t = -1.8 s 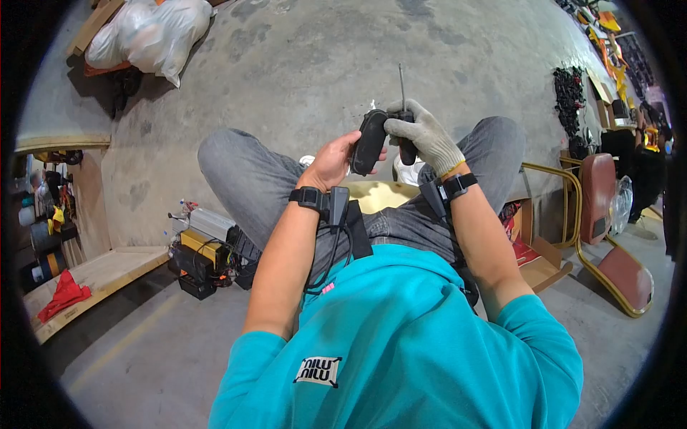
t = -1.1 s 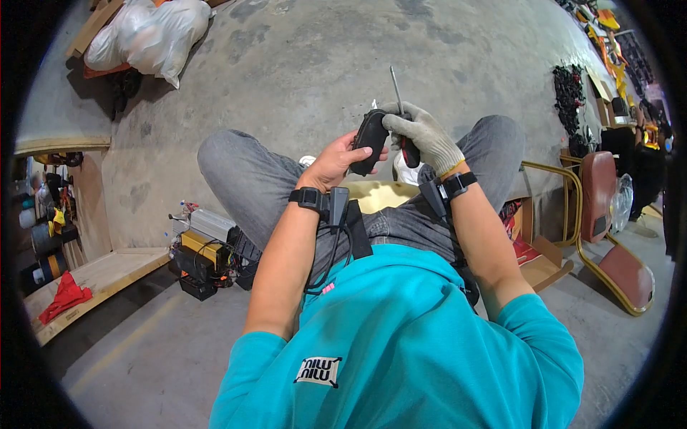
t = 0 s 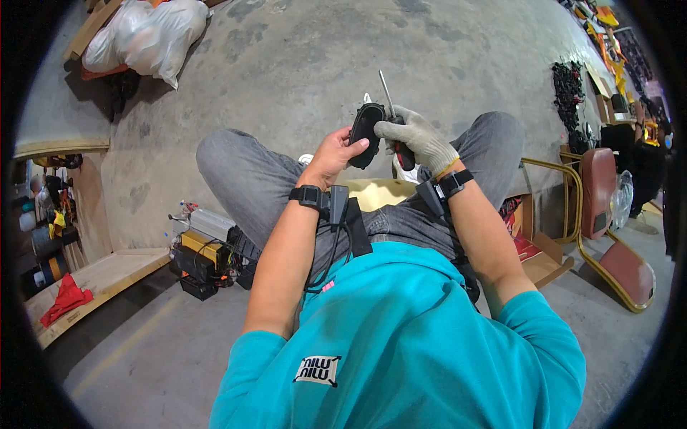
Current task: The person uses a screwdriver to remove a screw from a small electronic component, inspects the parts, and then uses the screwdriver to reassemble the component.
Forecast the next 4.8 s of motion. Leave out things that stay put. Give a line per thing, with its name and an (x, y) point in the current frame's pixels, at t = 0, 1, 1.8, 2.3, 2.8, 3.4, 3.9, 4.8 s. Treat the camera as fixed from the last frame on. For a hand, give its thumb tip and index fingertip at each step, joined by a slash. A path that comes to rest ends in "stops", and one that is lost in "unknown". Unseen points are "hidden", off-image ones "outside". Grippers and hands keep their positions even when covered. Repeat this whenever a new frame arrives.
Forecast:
black oval electronic component with metal bracket: (366, 134) (368, 137) (365, 143) (364, 141) (335, 121) (338, 125) (340, 126) (326, 118)
screwdriver with black and red handle: (395, 121) (393, 121) (383, 123) (390, 125) (368, 147) (365, 148) (371, 144) (369, 145)
left hand: (367, 140)/(370, 132) (369, 145)/(371, 138) (372, 148)/(375, 141) (368, 138)/(371, 138) (340, 117)/(345, 112) (335, 113)/(345, 112) (340, 118)/(344, 117) (321, 110)/(329, 107)
right hand: (378, 127)/(379, 122) (377, 128)/(379, 124) (366, 133)/(375, 114) (378, 115)/(377, 122) (350, 147)/(354, 151) (347, 148)/(350, 149) (354, 143)/(357, 145) (357, 132)/(357, 139)

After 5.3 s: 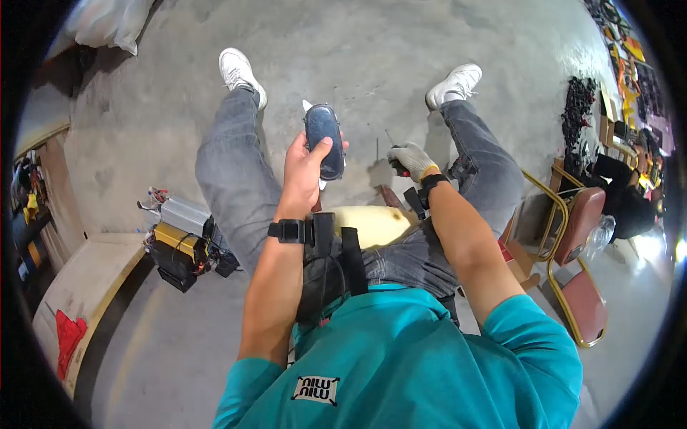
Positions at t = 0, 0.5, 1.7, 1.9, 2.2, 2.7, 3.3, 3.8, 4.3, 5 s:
black oval electronic component with metal bracket: (324, 142) (327, 140) (324, 160) (329, 160) (332, 165) (328, 159) stops
screwdriver with black and red handle: (395, 157) (381, 138) (397, 178) (391, 190) (393, 196) (389, 195) (388, 192) (406, 192) stops
left hand: (328, 137)/(330, 128) (331, 141)/(332, 127) (328, 153)/(336, 144) (329, 152)/(339, 144) (331, 156)/(341, 147) (323, 149)/(337, 141) (324, 151)/(334, 145) (332, 154)/(334, 148) (337, 155)/(337, 150) (340, 159)/(340, 153)
right hand: (390, 155)/(390, 160) (380, 140)/(381, 144) (417, 199)/(401, 173) (414, 211)/(397, 183) (413, 216)/(397, 189) (409, 214)/(392, 189) (408, 212)/(393, 186) (426, 217)/(413, 186) (443, 208)/(439, 184) unknown

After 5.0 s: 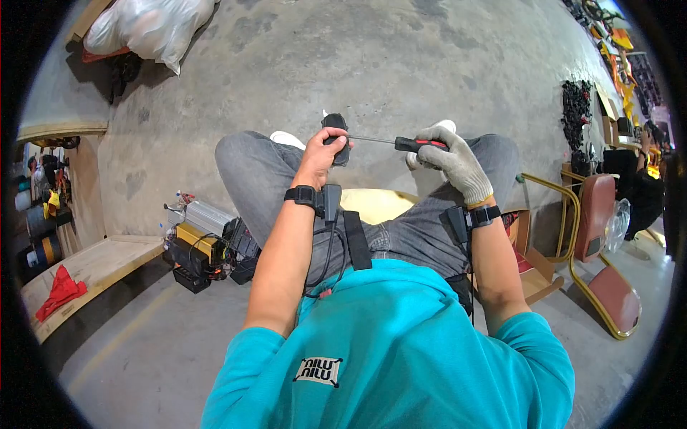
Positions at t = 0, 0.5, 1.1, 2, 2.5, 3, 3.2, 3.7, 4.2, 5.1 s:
black oval electronic component with metal bracket: (336, 138) (337, 142) (336, 148) (340, 149) (339, 142) (342, 143) (344, 143) (351, 147) stops
left hand: (345, 137)/(345, 134) (346, 140)/(347, 137) (346, 145)/(349, 143) (349, 146)/(352, 142) (340, 143)/(332, 126) (342, 141)/(344, 127) (338, 135)/(346, 124) stops

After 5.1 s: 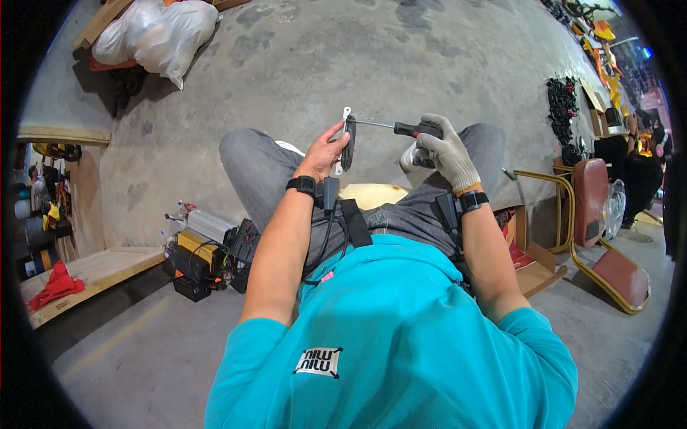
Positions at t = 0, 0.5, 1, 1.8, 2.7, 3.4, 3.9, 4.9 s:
left hand: (349, 134)/(346, 124) (346, 130)/(343, 120) (354, 149)/(344, 117) stops

